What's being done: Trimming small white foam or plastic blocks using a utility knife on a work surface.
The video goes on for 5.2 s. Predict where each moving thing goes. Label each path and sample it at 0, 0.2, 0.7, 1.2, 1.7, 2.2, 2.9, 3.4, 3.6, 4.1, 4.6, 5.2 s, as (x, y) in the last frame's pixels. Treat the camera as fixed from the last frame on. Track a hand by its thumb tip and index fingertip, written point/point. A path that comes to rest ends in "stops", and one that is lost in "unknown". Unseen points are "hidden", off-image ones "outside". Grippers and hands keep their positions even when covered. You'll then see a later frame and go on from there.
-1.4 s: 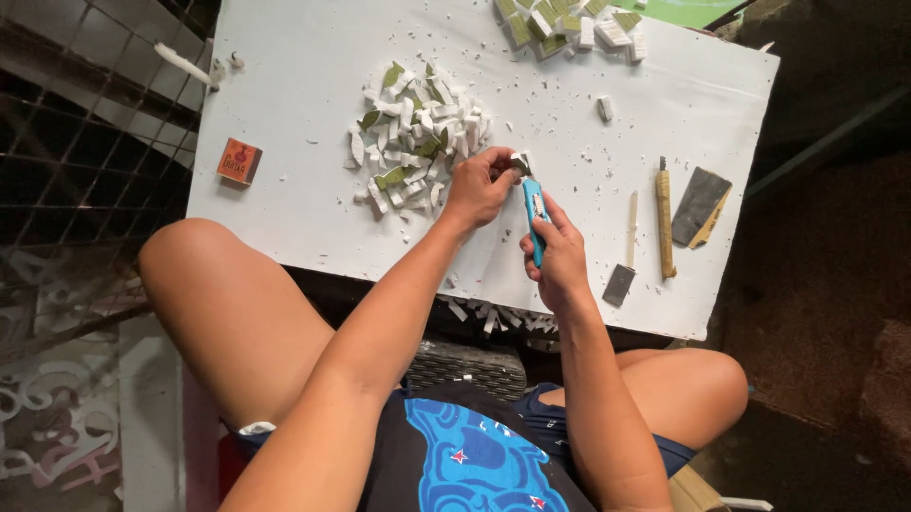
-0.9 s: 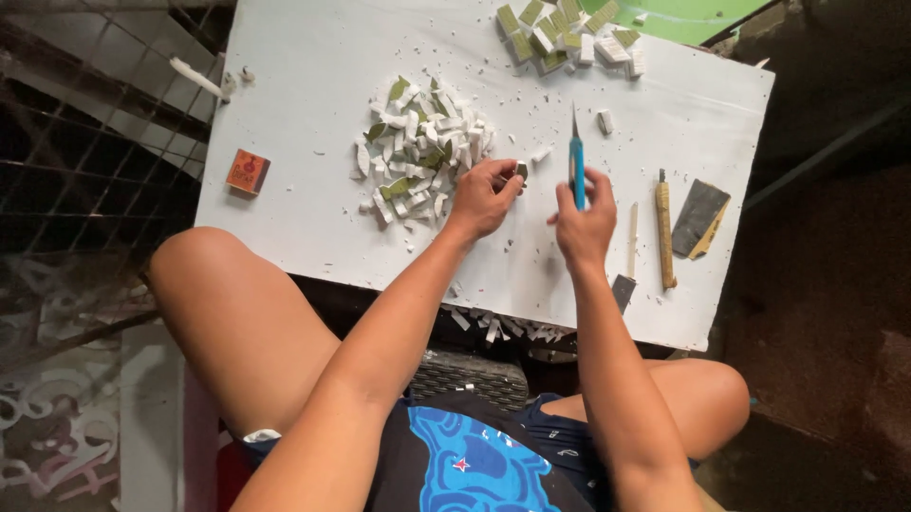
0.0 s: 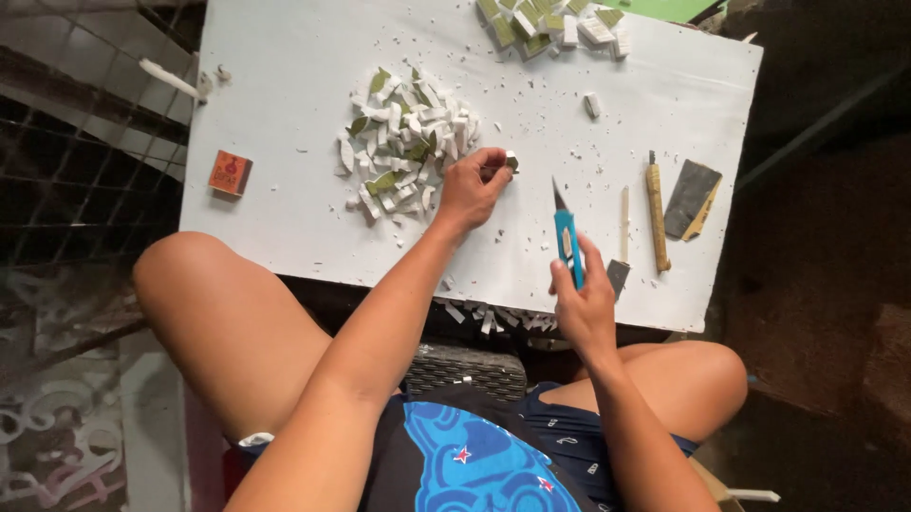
blue utility knife: (567, 239) (537, 203) (528, 196) (527, 201) (534, 204) (528, 215) (545, 210) (533, 215) (531, 214) (528, 215) (527, 203) (527, 212)
right hand: (554, 262)/(567, 236) (532, 228)/(544, 190) (526, 221)/(536, 184) (526, 225)/(534, 187) (536, 212)/(540, 186) (532, 223)/(534, 198) (547, 222)/(556, 194) (536, 226)/(541, 196) (533, 227)/(539, 197) (531, 226)/(536, 197) (529, 214)/(535, 188) (529, 224)/(535, 195)

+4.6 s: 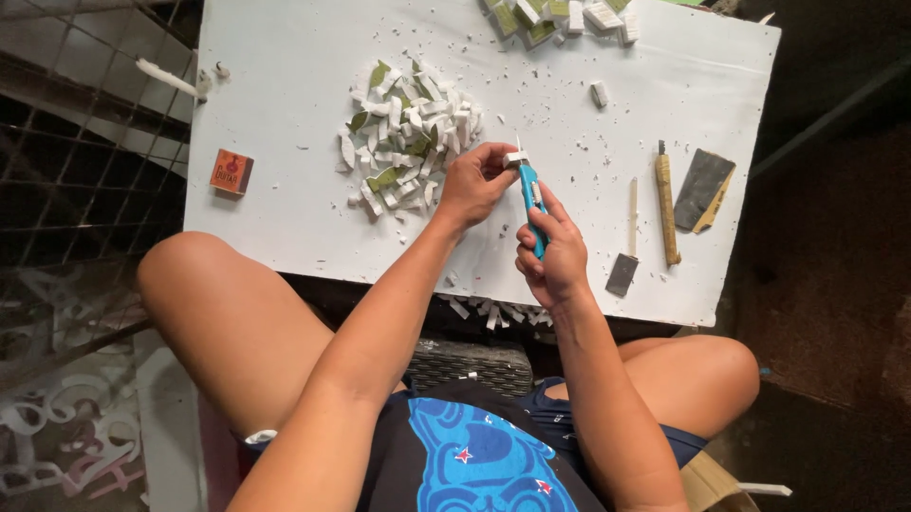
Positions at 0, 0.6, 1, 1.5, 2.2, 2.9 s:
blue utility knife: (532, 198) (533, 207) (538, 198) (535, 211) (549, 212) (531, 198)
right hand: (535, 210)/(540, 182) (535, 219)/(540, 189) (540, 207)/(544, 178) (537, 221)/(542, 193) (549, 224)/(557, 193) (533, 230)/(541, 182)

